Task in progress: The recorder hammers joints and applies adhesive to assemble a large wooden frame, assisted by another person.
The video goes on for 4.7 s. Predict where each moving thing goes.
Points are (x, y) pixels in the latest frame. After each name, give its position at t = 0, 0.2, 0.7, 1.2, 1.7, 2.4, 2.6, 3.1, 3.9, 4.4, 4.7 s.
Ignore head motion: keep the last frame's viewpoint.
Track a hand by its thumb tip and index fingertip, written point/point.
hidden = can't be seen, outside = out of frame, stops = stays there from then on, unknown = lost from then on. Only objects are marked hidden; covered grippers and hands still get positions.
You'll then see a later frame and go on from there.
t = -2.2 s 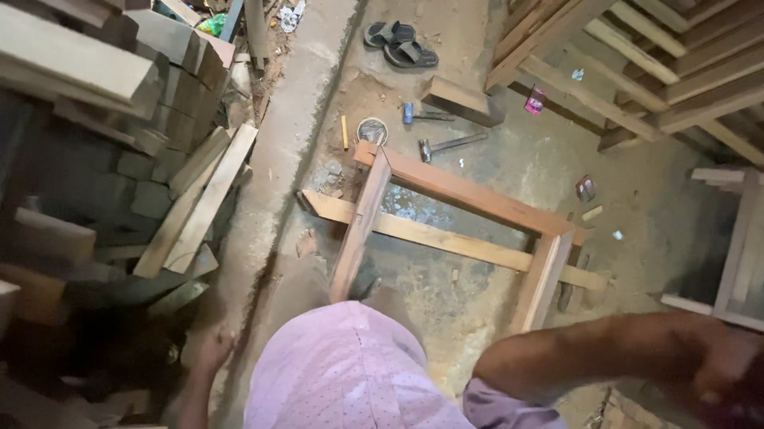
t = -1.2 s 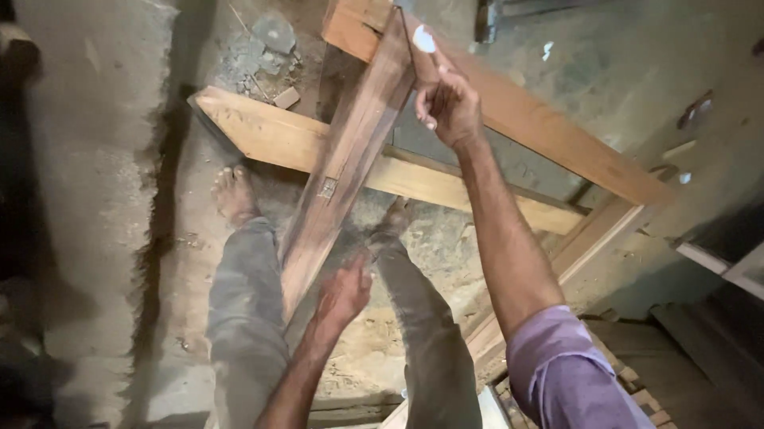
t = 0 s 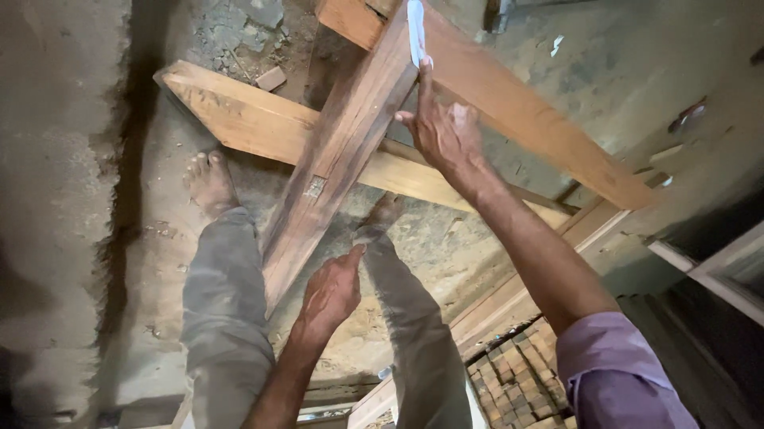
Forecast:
right hand: (393, 112)/(431, 50) (393, 107)/(422, 55) (413, 98)/(420, 59) (400, 105)/(427, 56) (413, 96)/(434, 56) (405, 38)/outside (406, 46)/outside (390, 61)/(406, 3) (394, 78)/(417, 22) (401, 108)/(417, 56) (404, 130)/(410, 94)

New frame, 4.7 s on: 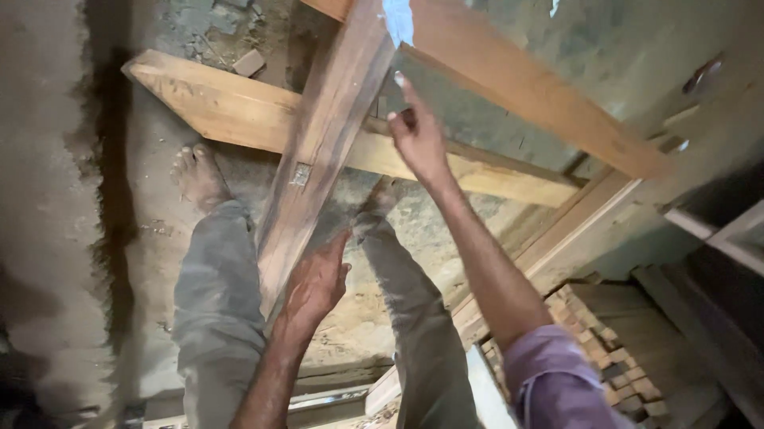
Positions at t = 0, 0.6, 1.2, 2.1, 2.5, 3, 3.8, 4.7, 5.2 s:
left hand: (348, 267)/(344, 231) (320, 271)/(336, 235) (308, 272)/(325, 236) (309, 267)/(324, 237) (310, 266)/(323, 237) (308, 267)/(324, 236) (300, 264)/(313, 232) (306, 273)/(317, 228) (311, 276)/(318, 232)
right hand: (392, 111)/(396, 71) (411, 72)/(401, 69) (387, 5)/(374, 0) (377, 84)/(398, 56) (379, 86)/(395, 57) (379, 74)/(391, 43) (348, 53)/outside (382, 93)/outside (392, 74)/outside

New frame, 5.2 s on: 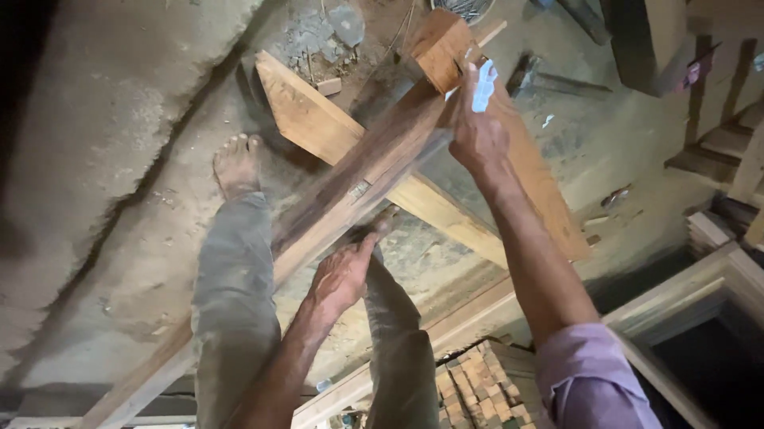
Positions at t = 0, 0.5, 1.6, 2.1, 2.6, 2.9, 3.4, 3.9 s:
right hand: (462, 134)/(472, 71) (473, 138)/(465, 93) (445, 124)/(468, 55) (460, 137)/(468, 77) (457, 131)/(451, 82) (441, 135)/(442, 109) (482, 128)/(502, 94) (472, 119)/(482, 85)

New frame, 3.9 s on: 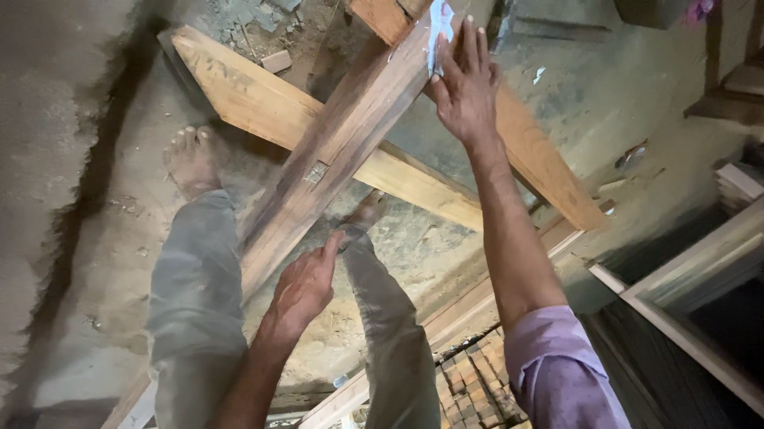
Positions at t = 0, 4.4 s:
left hand: (320, 274)/(336, 232) outside
right hand: (435, 78)/(441, 34) outside

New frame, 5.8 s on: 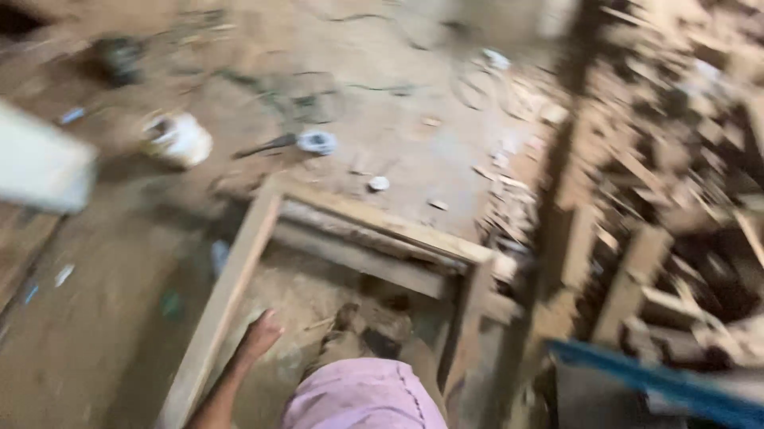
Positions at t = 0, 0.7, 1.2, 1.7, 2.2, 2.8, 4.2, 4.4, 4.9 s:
handful of brown sawdust: hidden hidden hidden hidden hidden hidden (326, 329) (283, 324) outside
left hand: (286, 330)/(280, 309) (306, 286)/(298, 269) (376, 226)/(371, 211) (528, 210)/(532, 209) (529, 205)/(533, 209) (517, 216)/(520, 220) (507, 256)/(509, 269) (496, 270)/(497, 278) (462, 391)/(467, 387)

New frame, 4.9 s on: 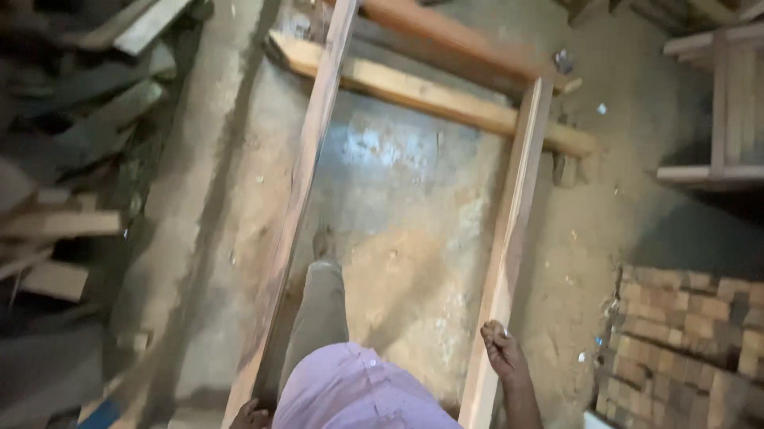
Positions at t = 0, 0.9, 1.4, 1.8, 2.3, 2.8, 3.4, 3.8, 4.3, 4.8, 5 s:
handful of brown sawdust: (491, 330) (430, 61) outside outside hidden hidden hidden hidden hidden hidden hidden
left hand: (265, 405)/(253, 394) (329, 74)/(323, 75) (336, 14)/(325, 16) (335, 20)/(327, 22) (337, 22)/(328, 25) (338, 21)/(328, 22) (340, 21)/(330, 20) (341, 24)/(330, 23) stops
right hand: (491, 331)/(488, 325) (434, 56)/(434, 54) outside (376, 2)/outside outside (344, 4)/outside (356, 9)/outside (354, 4)/outside outside (355, 1)/outside (356, 9)/outside

